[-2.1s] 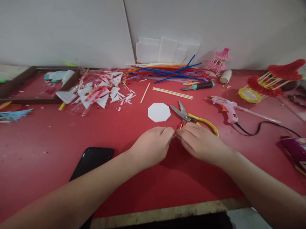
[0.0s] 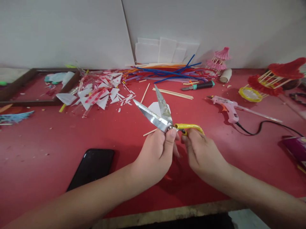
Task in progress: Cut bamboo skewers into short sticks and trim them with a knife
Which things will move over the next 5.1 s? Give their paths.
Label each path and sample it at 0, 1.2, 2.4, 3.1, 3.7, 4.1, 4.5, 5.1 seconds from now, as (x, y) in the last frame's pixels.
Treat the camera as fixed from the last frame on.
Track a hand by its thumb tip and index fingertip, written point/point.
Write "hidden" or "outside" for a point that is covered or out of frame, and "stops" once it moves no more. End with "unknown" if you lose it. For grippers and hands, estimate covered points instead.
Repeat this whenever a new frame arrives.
scissors with red and yellow handles: (171, 128) (169, 126) (161, 128) (160, 126) (154, 115) (190, 118) (205, 109) (196, 120)
short bamboo stick: (150, 132) (150, 132) (150, 132) (150, 132) (150, 132) (150, 132) (158, 129) (164, 122)
left hand: (175, 128)/(175, 154) (169, 124)/(170, 139) (164, 117)/(160, 139) (163, 116)/(156, 139) (156, 105)/(158, 127) (166, 124)/(164, 122) (156, 129)/(154, 130) (166, 124)/(165, 125)
right hand: (186, 137)/(187, 146) (191, 131)/(185, 129) (180, 130)/(182, 142) (184, 127)/(188, 144) (176, 139)/(175, 122) (186, 130)/(191, 125) (194, 120)/(210, 122) (186, 127)/(205, 131)

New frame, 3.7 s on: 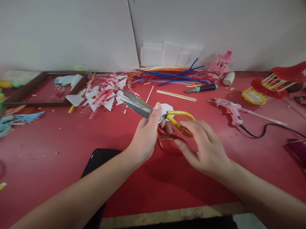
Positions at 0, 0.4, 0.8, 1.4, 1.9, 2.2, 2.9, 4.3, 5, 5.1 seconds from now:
scissors with red and yellow handles: (160, 116) (195, 120) (210, 111) (200, 121) (189, 128) (189, 129) (184, 127) (188, 129) (200, 117) (200, 115)
short bamboo stick: (156, 133) (156, 133) (162, 130) (169, 123) (168, 121) (170, 122) (169, 119) (165, 125) (165, 134) (165, 135)
left hand: (163, 106)/(163, 127) (172, 125)/(169, 123) (161, 130)/(158, 130) (171, 125)/(170, 126) (171, 126)/(167, 125) (173, 125)/(167, 128) (169, 123)/(169, 127) (164, 126)/(168, 129) (167, 131)/(168, 133) (164, 124)/(167, 127)
right hand: (181, 140)/(181, 123) (190, 131)/(196, 126) (198, 122)/(214, 124) (190, 129)/(209, 132) (184, 138)/(193, 132) (184, 140)/(193, 133) (188, 137)/(190, 135) (191, 136)/(195, 134) (200, 125)/(205, 123) (203, 125)/(206, 122)

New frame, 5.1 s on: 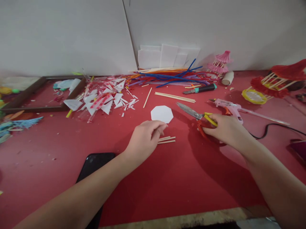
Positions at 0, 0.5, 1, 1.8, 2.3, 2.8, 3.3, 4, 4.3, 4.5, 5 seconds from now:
scissors with red and yellow handles: (199, 116) (202, 122) stops
bamboo skewer: (147, 97) (147, 97) (147, 97) (147, 97) (147, 97) (148, 95) (150, 100) (156, 110) (164, 114) (165, 116) (162, 116)
long bamboo skewer: (175, 96) (175, 96) (175, 96) (172, 86) (206, 104) (209, 104) (179, 91) (178, 101) stops
short bamboo stick: (164, 138) (165, 140) (167, 142) (163, 143) (163, 143) (163, 143) (163, 143) (163, 143) (165, 150) (166, 151) (169, 149)
short bamboo stick: (167, 139) (167, 139) (172, 142) (168, 144) (168, 144) (168, 144) (168, 144) (168, 144) (167, 151) (168, 151) (173, 149)
short bamboo stick: (167, 142) (167, 142) (173, 145) (174, 152) stops
left hand: (163, 127)/(166, 130) (179, 148)/(179, 135) (171, 143)/(168, 142) (168, 128)/(164, 120) (165, 108)/(165, 105) (147, 100)/(146, 100) unknown
right hand: (203, 126)/(206, 123) (213, 124)/(215, 128) (182, 99)/(179, 99) (175, 90)/(175, 88) (199, 102)/(201, 106) (197, 112)/(198, 110) (186, 95)/(183, 96) (171, 145)/(171, 147) (173, 147)/(173, 149) (176, 147)/(174, 150) (179, 146)/(168, 141)

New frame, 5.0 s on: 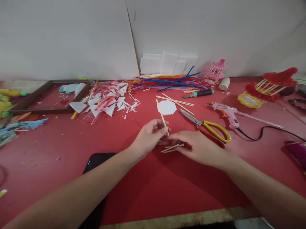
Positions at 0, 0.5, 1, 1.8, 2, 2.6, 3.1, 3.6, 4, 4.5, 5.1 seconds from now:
scissors with red and yellow handles: (199, 123) (199, 123) (199, 123) (199, 123) (199, 123) (199, 123) (199, 123) (200, 124) (204, 124) (209, 134) (199, 136)
bamboo skewer: (163, 118) (165, 120) (170, 121) (171, 126) (171, 126) (171, 126) (171, 126) (174, 128) stops
short bamboo stick: (170, 148) (174, 140) (176, 134) (173, 134) (173, 135) (172, 134) (173, 133) (173, 134) (174, 134) (175, 134) hidden
left hand: (169, 129)/(167, 127) (170, 130)/(169, 129) (170, 134)/(172, 133) (164, 137)/(171, 135) (163, 137)/(171, 135) (169, 137)/(170, 138) (173, 135)/(172, 136) (174, 136)/(174, 136) (174, 136)/(175, 137) (173, 137)/(174, 138) (168, 139)/(173, 138)
right hand: (179, 147)/(168, 142) (180, 136)/(179, 124) (174, 136)/(178, 133) (178, 136)/(173, 131) (178, 137)/(174, 130) (175, 140)/(173, 129) (176, 140)/(173, 127) (215, 136)/(218, 137) (215, 135)/(216, 128) (211, 145)/(213, 131) (203, 146)/(206, 129)

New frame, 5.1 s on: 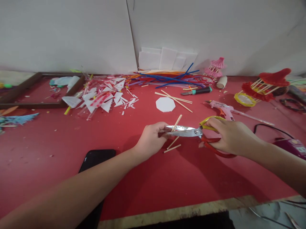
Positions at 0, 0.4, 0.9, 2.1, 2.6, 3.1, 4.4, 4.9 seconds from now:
scissors with red and yellow handles: (197, 132) (197, 132) (196, 131) (208, 102) (200, 116) (198, 123) (190, 137) (190, 133)
bamboo skewer: (176, 124) (177, 124) (176, 120) (197, 76) (191, 90) (183, 102) (191, 127) (191, 119)
short bamboo stick: hidden hidden hidden (173, 135) (172, 140) (172, 146) stops
short bamboo stick: (172, 149) (172, 149) (172, 149) (172, 149) (181, 146) (175, 153) stops
left hand: (166, 136)/(172, 135) (166, 136)/(171, 135) (170, 134)/(173, 133) (171, 137)/(172, 138) (180, 153)/(183, 144) (163, 118)/(165, 113) (173, 137)/(174, 141) (175, 135)/(175, 131)
right hand: (201, 143)/(203, 126) (200, 142)/(202, 126) (199, 143)/(201, 131) (207, 116)/(208, 119) (197, 129)/(202, 130) (193, 136)/(201, 132) (192, 148)/(195, 141) (193, 146)/(197, 141)

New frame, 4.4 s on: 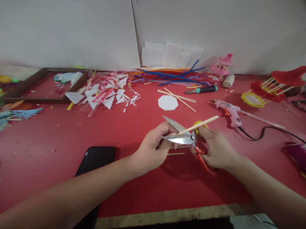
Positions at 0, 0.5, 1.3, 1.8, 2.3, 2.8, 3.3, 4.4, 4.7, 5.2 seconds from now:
bamboo skewer: (194, 127) (194, 118) (196, 127) (195, 126) (195, 126) (197, 127) (198, 128) (193, 122) stops
left hand: (174, 137)/(175, 141) (176, 135)/(176, 131) (166, 141)/(176, 138) (168, 140)/(176, 139) (173, 140)/(176, 142) (182, 139)/(176, 142) (173, 141)/(177, 144) (174, 133)/(180, 141) (173, 134)/(179, 144) (172, 135)/(176, 146)
right hand: (194, 149)/(197, 141) (194, 146)/(200, 142) (185, 149)/(194, 136) (189, 150)/(197, 142) (194, 148)/(200, 142) (191, 149)/(199, 142) (196, 151)/(199, 144) (191, 149)/(200, 143) (193, 149)/(201, 143) (192, 146)/(202, 141)

